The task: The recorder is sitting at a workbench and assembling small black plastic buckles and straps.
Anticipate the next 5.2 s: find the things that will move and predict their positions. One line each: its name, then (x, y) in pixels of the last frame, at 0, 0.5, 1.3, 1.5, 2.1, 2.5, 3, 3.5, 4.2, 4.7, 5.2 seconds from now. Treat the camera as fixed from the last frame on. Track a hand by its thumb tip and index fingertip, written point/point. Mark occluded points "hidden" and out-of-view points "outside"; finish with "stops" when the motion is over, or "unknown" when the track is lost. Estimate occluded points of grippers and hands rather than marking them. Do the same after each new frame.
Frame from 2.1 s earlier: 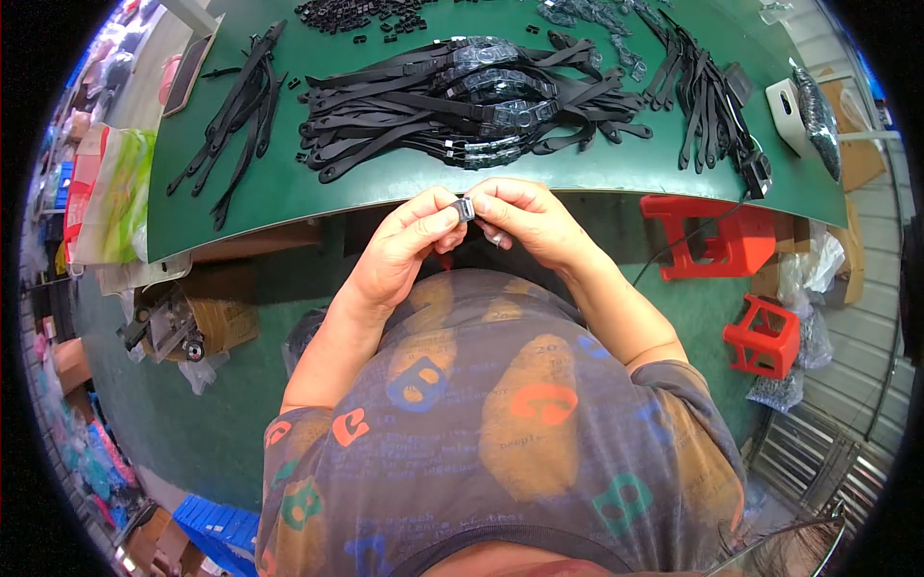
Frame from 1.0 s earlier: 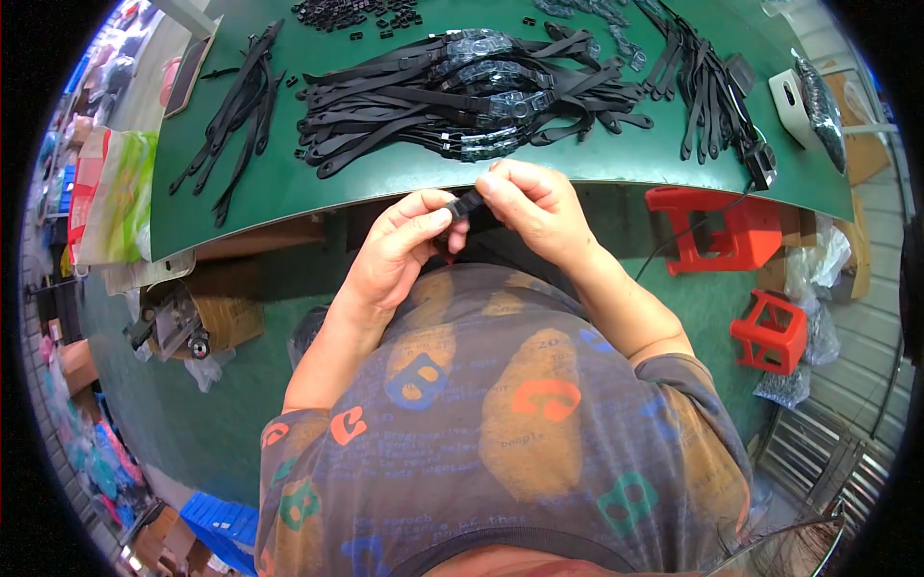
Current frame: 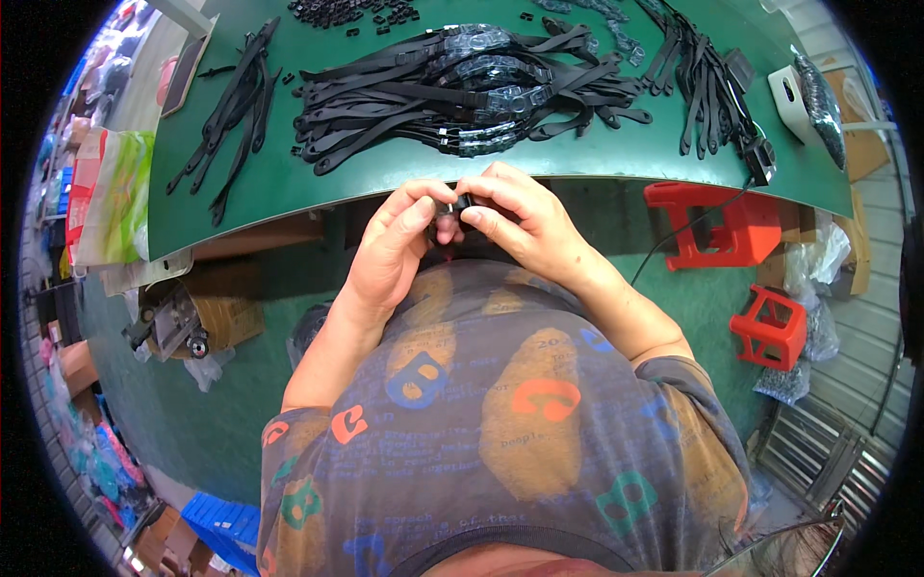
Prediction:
black strap assembly with clear buckle: (458, 206) (456, 215) (454, 227) (458, 227) (454, 215) (457, 212) (454, 213) (460, 218) (463, 219) (445, 56) (467, 43)
left hand: (430, 207)/(447, 199) (444, 213)/(435, 228) (473, 239)/(468, 211) (480, 236)/(474, 213) (449, 229)/(447, 186) (434, 225)/(438, 182) (431, 221)/(431, 173) unknown
right hand: (470, 221)/(461, 193) (462, 233)/(453, 201) (474, 221)/(479, 241) (485, 211)/(484, 236) (481, 201)/(479, 223) (478, 198)/(476, 218) (473, 227)/(471, 183) (474, 237)/(463, 204) (483, 235)/(467, 200) (554, 62)/(542, 26) (558, 19)/(556, 5)

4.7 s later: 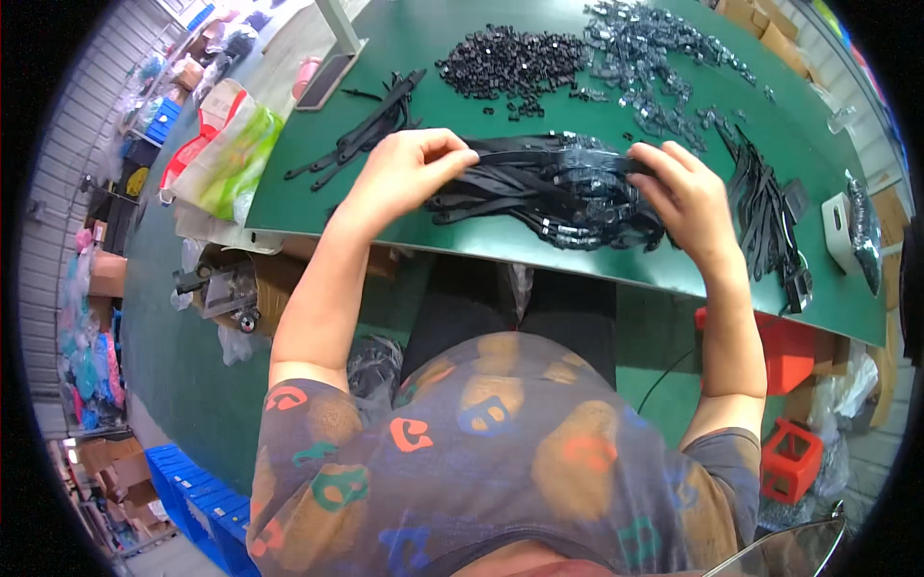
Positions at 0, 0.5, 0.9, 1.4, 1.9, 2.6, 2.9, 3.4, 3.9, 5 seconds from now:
black strap assembly with clear buckle: (560, 157) (579, 151) (579, 151) hidden hidden hidden hidden hidden hidden hidden
black rubber strap: hidden (396, 92) (350, 80) (498, 201) (531, 247) (519, 257) (526, 265) (507, 253) (507, 246) (527, 261)
translucent plastic buckle: hidden hidden (599, 93) (566, 111) (552, 238) (533, 249) (536, 256) (534, 247) (533, 243) (532, 259)
left hand: (467, 157)/(458, 157) (418, 79)/(408, 77) (343, 66)/(346, 58) (451, 212)/(460, 203) (513, 251)/(521, 240) (530, 269)/(514, 272) (512, 274)/(504, 288) (526, 265)/(522, 237) (522, 262)/(520, 235) (518, 271)/(516, 255)
right hand: (642, 186)/(639, 155) (652, 148)/(652, 135) (607, 93)/(609, 84) (580, 124)/(570, 115) (543, 188)/(535, 229) (528, 219)/(530, 221) (534, 220)/(535, 219) (543, 252)/(541, 235) (547, 252)/(549, 242) (526, 270)/(534, 244)

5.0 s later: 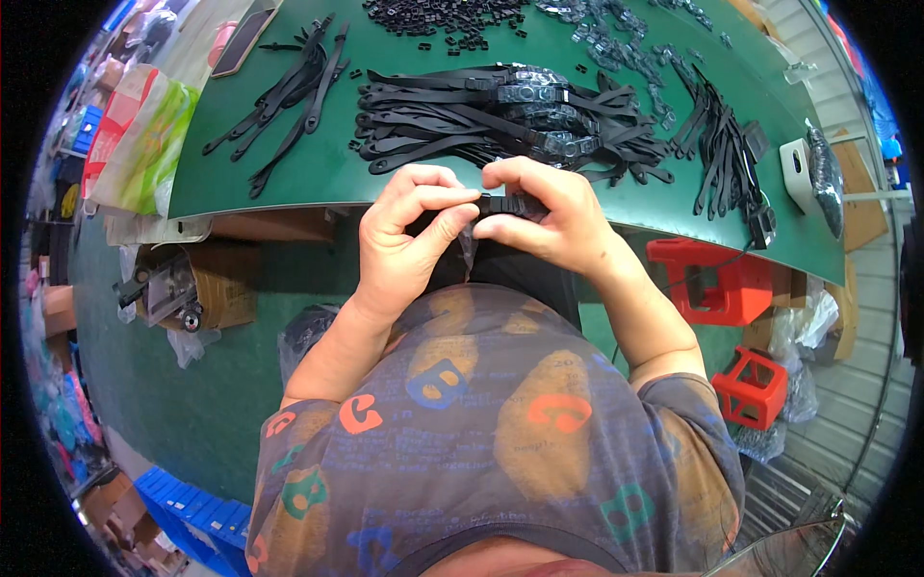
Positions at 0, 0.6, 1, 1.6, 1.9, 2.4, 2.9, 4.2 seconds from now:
black rubber strap: (484, 206) (477, 204) (478, 205) (471, 210) (475, 213) (478, 214) (498, 244) (495, 214)
translucent plastic buckle: (489, 203) hidden hidden (503, 207) (507, 210) (507, 204) (527, 242) (515, 221)
left hand: (474, 219)/(470, 200) (460, 205)/(459, 200) (462, 201)/(462, 193) (482, 228)/(479, 198) (482, 231)/(483, 196) (486, 230)/(483, 199) (490, 257)/(496, 250) (494, 219)/(502, 221)
right hand: (484, 217)/(490, 187) (487, 221)/(494, 191) (488, 223)/(494, 191) (515, 210)/(501, 184) (518, 211)/(511, 189) (522, 212)/(519, 201) (647, 132)/(644, 124) (706, 80)/(702, 61)

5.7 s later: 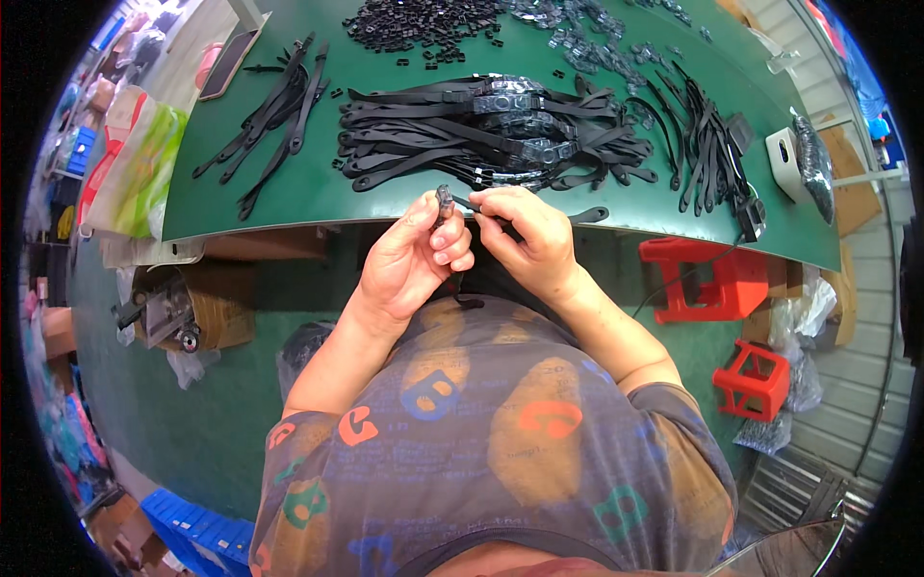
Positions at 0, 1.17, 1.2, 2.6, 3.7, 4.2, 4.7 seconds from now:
black rubber strap: (445, 213) (453, 253) (454, 253) (457, 248) (442, 258) (440, 254) (454, 241)
translucent plastic buckle: (445, 198) (468, 218) (468, 218) (458, 232) (465, 252) (460, 248) (463, 233)
black rubber strap: (513, 225) (482, 208) (483, 209) (475, 229) (479, 251) (475, 245) (475, 228)
left hand: (427, 202)/(441, 215) (450, 222)/(466, 221) (449, 223)/(466, 222) (444, 223)/(445, 233) (482, 268)/(480, 245) (472, 262)/(469, 237) (445, 243)/(443, 204)
right hand: (487, 217)/(486, 204) (485, 199)/(483, 216) (488, 196)/(484, 214) (473, 245)/(465, 218) (486, 246)/(487, 266) (494, 234)/(490, 259) (491, 212)/(487, 235)

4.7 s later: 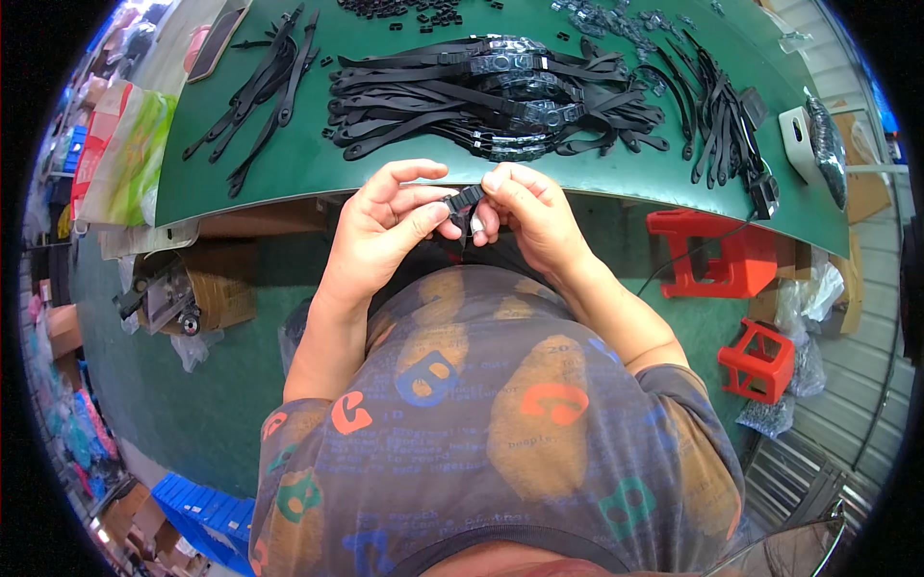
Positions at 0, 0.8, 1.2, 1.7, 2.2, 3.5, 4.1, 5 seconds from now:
black rubber strap: (452, 209) (454, 203) (453, 203) (446, 78) (441, 61) hidden hidden hidden
translucent plastic buckle: (462, 201) (465, 196) (460, 197) (515, 73) (509, 69) hidden hidden hidden
black rubber strap: (475, 195) (479, 191) (487, 191) (576, 70) (586, 63) hidden hidden hidden
black rubber strap: hidden hidden hidden hidden (295, 45) (455, 164) (470, 183) (453, 187)
translucent plastic buckle: hidden hidden hidden hidden hidden (506, 136) (487, 175) (457, 180)
left hand: (441, 211)/(439, 169) (444, 204)/(436, 177) (444, 205)/(437, 169) (407, 90)/(395, 94) (317, 26)/(305, 28) (431, 175)/(435, 165) (455, 185)/(460, 173) (443, 188)/(451, 194)
right hand: (492, 177)/(487, 202) (492, 175)/(491, 197) (485, 203)/(489, 172) (584, 89)/(586, 56) (614, 26)/(614, 15) (511, 98)/(493, 136) (467, 121)/(466, 148) (476, 171)/(463, 147)

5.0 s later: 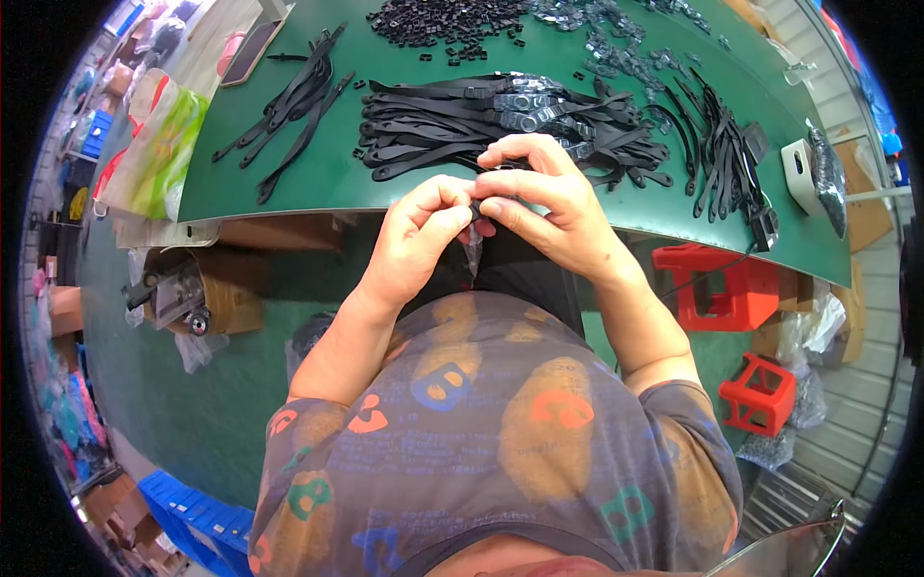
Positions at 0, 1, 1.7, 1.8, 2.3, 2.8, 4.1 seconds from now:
black rubber strap: (475, 212) (462, 198) (461, 210) (461, 210) (479, 206) (481, 212) (482, 219)
translucent plastic buckle: (479, 206) (491, 189) (479, 205) (479, 205) (482, 203) hidden (506, 212)
left hand: (466, 213)/(473, 219) (476, 215)/(470, 191) (476, 226)/(471, 200) (477, 230)/(474, 202) (465, 220)/(462, 204) (466, 210)/(463, 207) (491, 236)/(494, 203)
right hand: (497, 199)/(487, 177) (503, 192)/(506, 188) (490, 203)/(490, 204) (489, 198)/(486, 201) (484, 214)/(488, 191) (487, 228)/(491, 199) (520, 213)/(513, 200)

